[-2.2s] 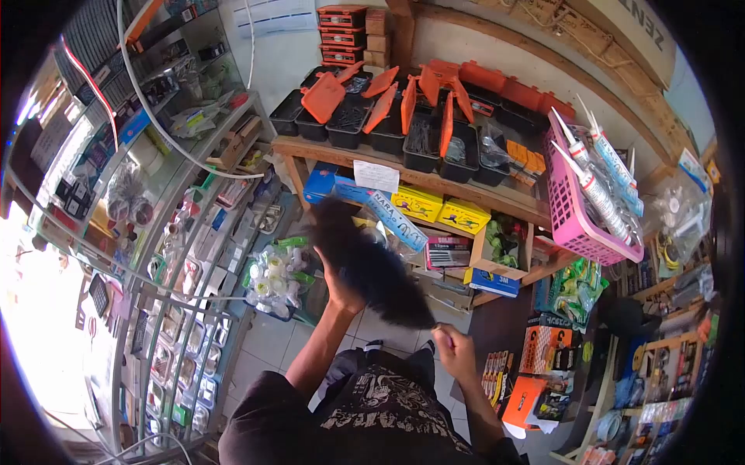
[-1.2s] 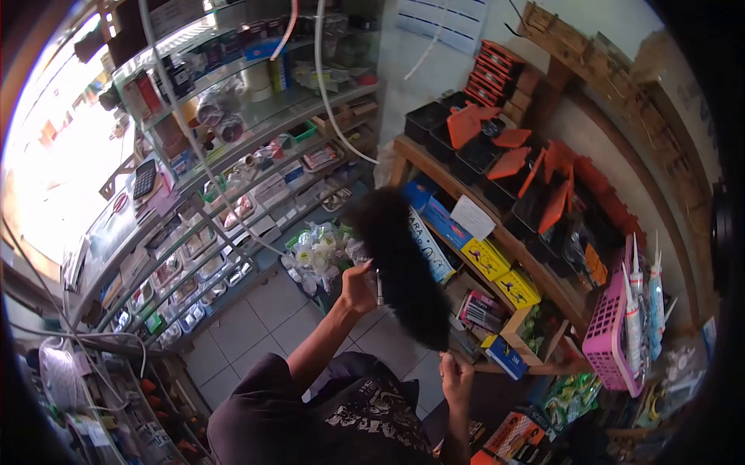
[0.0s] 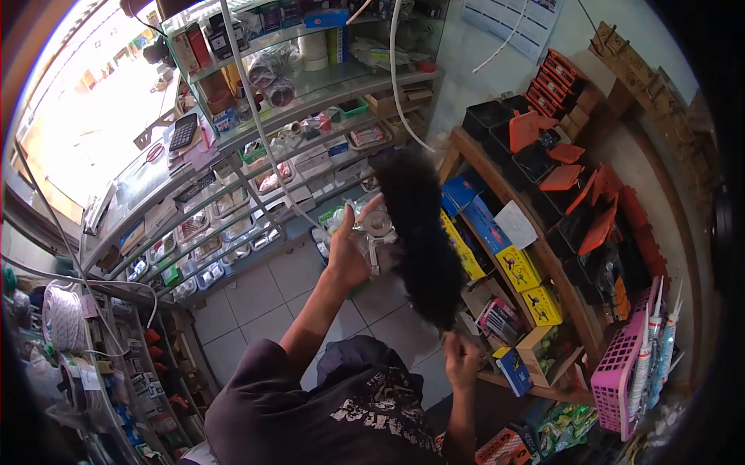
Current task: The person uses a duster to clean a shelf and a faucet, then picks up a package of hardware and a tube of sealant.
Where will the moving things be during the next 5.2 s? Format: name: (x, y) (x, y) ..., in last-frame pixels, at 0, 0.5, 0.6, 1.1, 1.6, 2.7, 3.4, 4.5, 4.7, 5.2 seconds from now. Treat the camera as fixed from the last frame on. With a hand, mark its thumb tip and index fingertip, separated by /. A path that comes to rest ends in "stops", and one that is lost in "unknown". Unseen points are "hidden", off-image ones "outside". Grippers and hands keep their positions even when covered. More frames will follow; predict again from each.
black feather duster: (421, 242) (380, 271) (408, 255) (376, 283) (414, 270) (528, 460) stops
bagged NARA faucet: (382, 232) (384, 215) (366, 229) (387, 214) (405, 208) (464, 295) (539, 373) (552, 346) (551, 347) (551, 352)
left hand: (348, 205)/(382, 199) (369, 215)/(368, 189) (347, 209)/(374, 193) (354, 208)/(376, 197) (394, 225)/(401, 197) (444, 301)/(455, 293) (511, 375)/(533, 366) (525, 366)/(545, 347) stops
right hand: (449, 336)/(445, 339) (446, 342)/(442, 345) (448, 340)/(443, 344) (441, 354)/(437, 352) (451, 352)/(449, 352) (523, 444)/(517, 441) (536, 381)/(531, 373) (545, 355)/(549, 354) (548, 355)/(550, 354) (554, 370)/(553, 372)

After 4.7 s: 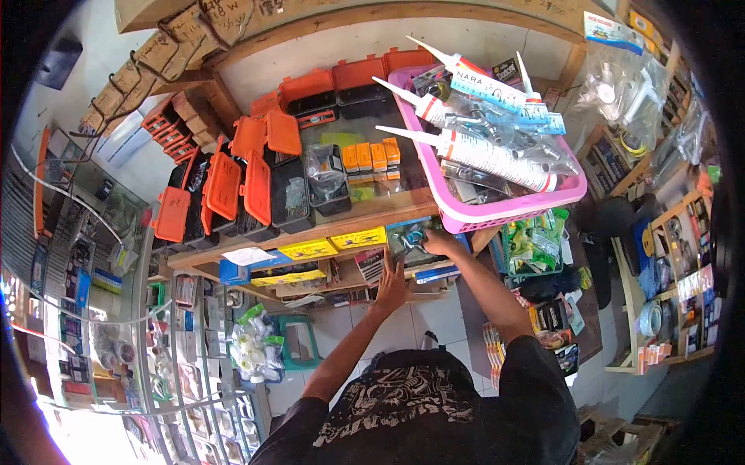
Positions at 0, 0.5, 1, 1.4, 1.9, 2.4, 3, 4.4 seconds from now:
black feather duster: (547, 286) (547, 286) (547, 286) (547, 286) (547, 286) (547, 286) (563, 306) (344, 312)
bagged NARA faucet: (487, 107) (487, 107) (487, 107) (478, 80) (431, 319) (378, 318) (353, 300) (323, 277)
left hand: (414, 280)/(401, 253) (411, 283)/(400, 259) (460, 215)/(461, 171) (460, 163)/(435, 111) (399, 312)/(427, 297) (352, 318)/(380, 309) (316, 304)/(345, 291) (276, 310)/(309, 285)
right hand: (421, 243)/(427, 235) (425, 260)/(432, 256) (523, 93)/(533, 92) (512, 60)/(518, 54) (473, 305)/(481, 287) (507, 295)/(499, 297) (491, 310)/(498, 305) (407, 365)/(409, 356)

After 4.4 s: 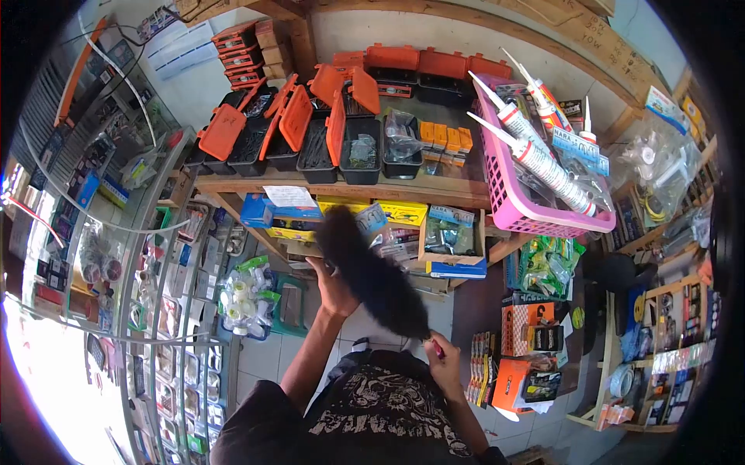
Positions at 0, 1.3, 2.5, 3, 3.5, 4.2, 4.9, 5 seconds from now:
black feather duster: (375, 277) (373, 292) (383, 286) (387, 281) (432, 243) (332, 254) (383, 283) (369, 303)
bagged NARA faucet: (367, 236) (371, 238) (385, 236) (392, 240) (383, 276) (391, 332) (355, 311) (365, 293)
left hand: (312, 256)/(356, 238) (371, 269)/(370, 252) (347, 252)/(373, 244) (342, 261)/(378, 248) (367, 266)/(390, 264) (381, 314)/(414, 324) (326, 275)/(354, 281) (330, 274)/(359, 290)
right hand: (424, 344)/(427, 336) (426, 354)/(428, 343) (449, 342)/(451, 333) (445, 339)/(447, 329) (457, 329)/(462, 319) (404, 312)/(416, 297) (443, 337)/(445, 331) (443, 339)/(445, 332)

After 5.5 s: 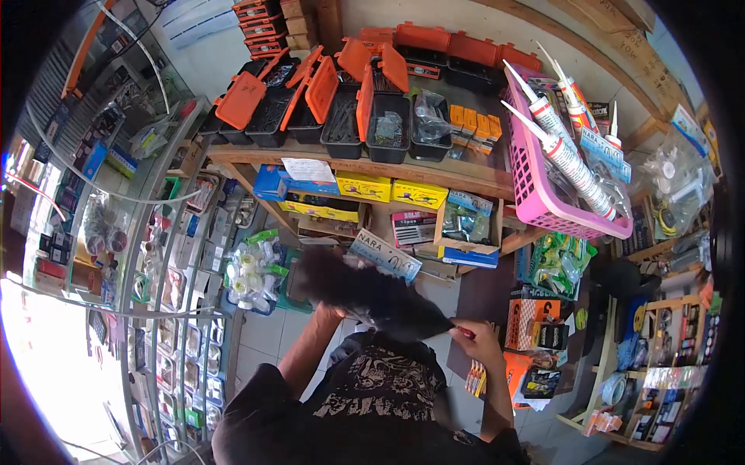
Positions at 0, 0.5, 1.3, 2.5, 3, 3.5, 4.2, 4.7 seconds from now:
black feather duster: (375, 295) (380, 298) (352, 316) (327, 277) (423, 258) (589, 321) (549, 307) (546, 307)
bagged NARA faucet: (377, 270) (367, 267) (343, 257) (336, 252) (340, 244) (364, 263) (426, 264) (465, 218)
left hand: (330, 249)/(372, 248) (329, 253)/(367, 257) (312, 256)/(342, 247) (326, 256)/(342, 247) (340, 249)/(345, 230) (341, 257)/(364, 247) (419, 257)/(421, 253) (471, 212)/(467, 197)
right hand: (452, 329)/(453, 321) (453, 341)/(454, 332) (435, 333)/(438, 322) (391, 326)/(396, 317) (423, 332)/(420, 340) (524, 348)/(514, 346) (527, 297)/(518, 300) (513, 295)/(515, 310)

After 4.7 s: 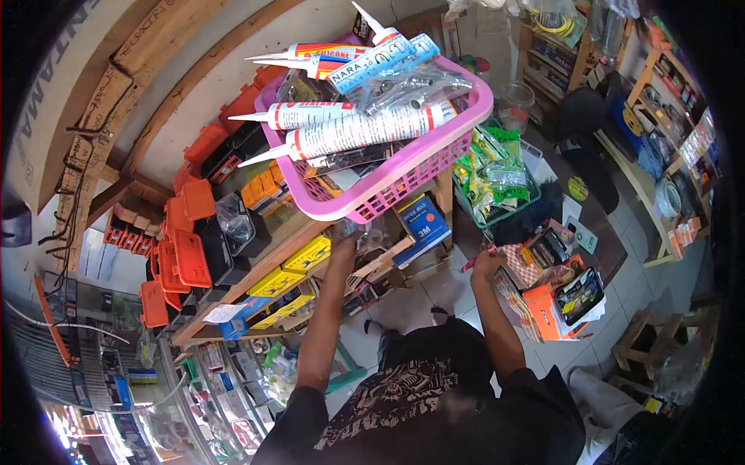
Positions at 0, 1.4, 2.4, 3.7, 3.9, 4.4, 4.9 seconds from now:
black feather duster: (524, 223) (489, 246) (489, 246) (519, 237) (376, 285) (355, 293) (347, 295)
bagged NARA faucet: (393, 79) (393, 79) (373, 244) (353, 286) (344, 302) (343, 321) (333, 330)
left hand: (361, 228)/(350, 217) (280, 163)/(273, 128) (369, 281)/(379, 244) (314, 291)/(340, 278) (308, 292)/(337, 277) (285, 309)/(314, 296) (283, 333)/(308, 308)
right hand: (483, 242)/(499, 250) (426, 48)/(452, 54) (415, 287)/(422, 276) (457, 312)/(459, 306) (441, 333)/(443, 321) (423, 309)/(437, 311) (416, 305)/(432, 305)

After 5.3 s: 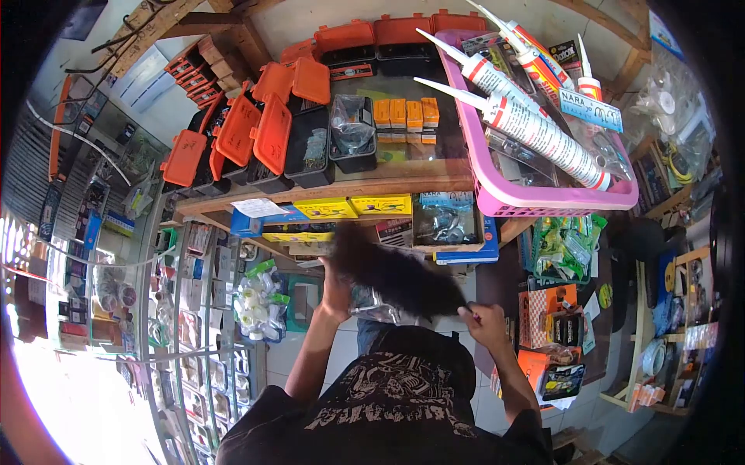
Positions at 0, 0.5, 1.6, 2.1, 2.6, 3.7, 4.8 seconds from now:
black feather duster: (396, 274) (392, 287) (378, 292) (399, 261) (404, 252) (341, 250) (365, 284)
bagged NARA faucet: (370, 295) (376, 304) (364, 240) (356, 259) (356, 255) (381, 304) (347, 241)
left hand: (324, 289)/(354, 257) (336, 267)/(368, 259) (333, 252)/(351, 240) (330, 251)/(356, 239) (317, 259)/(344, 233) (363, 285)/(386, 276) (289, 257)/(321, 233)
right hand: (458, 313)/(473, 319) (459, 311)/(474, 316) (445, 319)/(457, 325) (447, 316)/(457, 321) (446, 314)/(454, 321) (404, 306)/(409, 288) (428, 328)/(428, 321)

